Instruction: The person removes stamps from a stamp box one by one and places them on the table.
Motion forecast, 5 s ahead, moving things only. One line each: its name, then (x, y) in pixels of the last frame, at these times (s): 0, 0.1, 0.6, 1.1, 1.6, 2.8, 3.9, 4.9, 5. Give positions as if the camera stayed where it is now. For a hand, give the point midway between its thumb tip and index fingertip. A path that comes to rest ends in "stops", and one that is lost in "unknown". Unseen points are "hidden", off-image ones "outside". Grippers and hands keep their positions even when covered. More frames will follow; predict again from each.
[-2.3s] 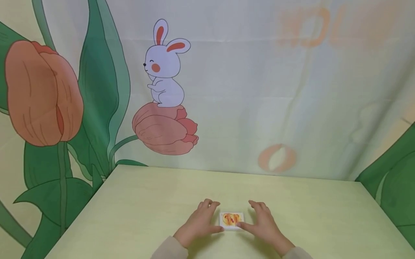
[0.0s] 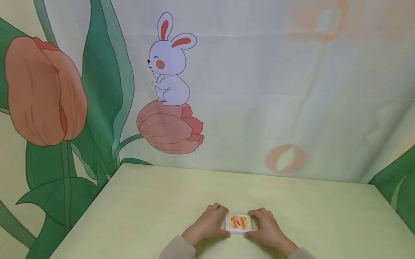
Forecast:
clear plastic box lid: (239, 222) (239, 222) (239, 223) (239, 223) (239, 222) (238, 222) (240, 238) (240, 254) (239, 254)
left hand: (222, 212) (222, 213) (223, 213) (223, 213) (223, 213) (222, 209) (222, 223) (222, 241) (222, 241)
right hand: (236, 213) (236, 213) (237, 213) (237, 213) (237, 213) (237, 210) (239, 223) (239, 241) (239, 240)

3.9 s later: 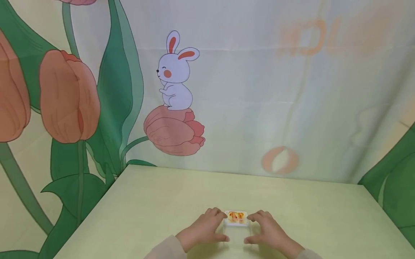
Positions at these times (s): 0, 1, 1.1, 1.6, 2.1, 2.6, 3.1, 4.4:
clear plastic box lid: (237, 230) (237, 246) stops
left hand: (221, 217) (221, 234) (221, 234) (220, 236) (221, 234) (222, 216) (221, 209) (220, 209)
right hand: (236, 218) (237, 234) (237, 234) (236, 236) (237, 233) (236, 224) (237, 213) (236, 209)

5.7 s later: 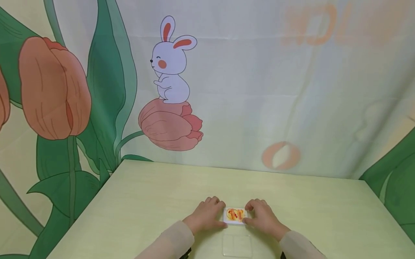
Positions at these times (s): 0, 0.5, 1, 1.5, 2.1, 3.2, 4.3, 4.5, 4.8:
rectangular orange and yellow stamp: (242, 215) (242, 215) (243, 215) (245, 213) (248, 211) (260, 219) (260, 220) stops
right hand: (235, 205) (236, 205) (238, 201) (240, 199) (243, 197) (253, 204) stops

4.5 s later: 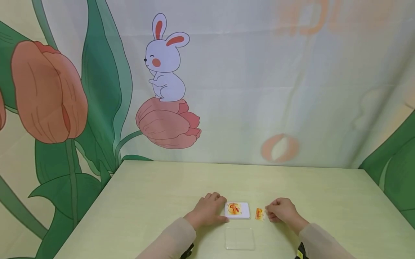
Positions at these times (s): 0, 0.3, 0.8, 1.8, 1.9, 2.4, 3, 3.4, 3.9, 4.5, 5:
right hand: (256, 199) (257, 198) (254, 195) (241, 194) (239, 193) (232, 193) (228, 196) (226, 196) (224, 199) stops

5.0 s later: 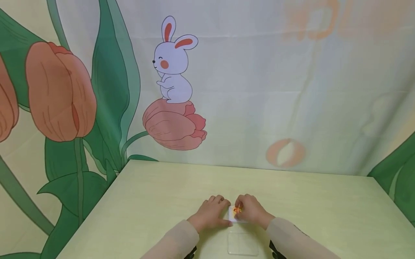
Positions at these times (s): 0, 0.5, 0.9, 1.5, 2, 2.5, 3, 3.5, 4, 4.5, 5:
stamp with round orange design: (237, 211) (236, 211) (237, 211) (237, 210) (236, 213) (238, 216) (242, 213) (257, 213) (268, 215) (277, 219) (281, 221)
right hand: (229, 203) (229, 202) (228, 202) (227, 201) (229, 201) (232, 202) (238, 200) (248, 201) (259, 203) (267, 205) (271, 208)

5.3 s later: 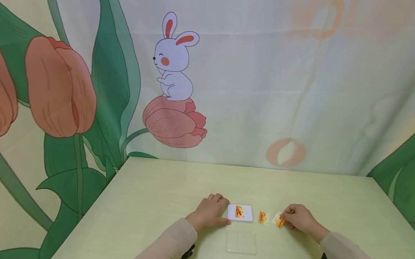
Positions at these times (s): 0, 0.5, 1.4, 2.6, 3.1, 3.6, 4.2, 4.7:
right hand: (269, 207) (271, 207) (271, 203) (252, 195) (245, 193) (238, 197) (235, 200) (234, 202)

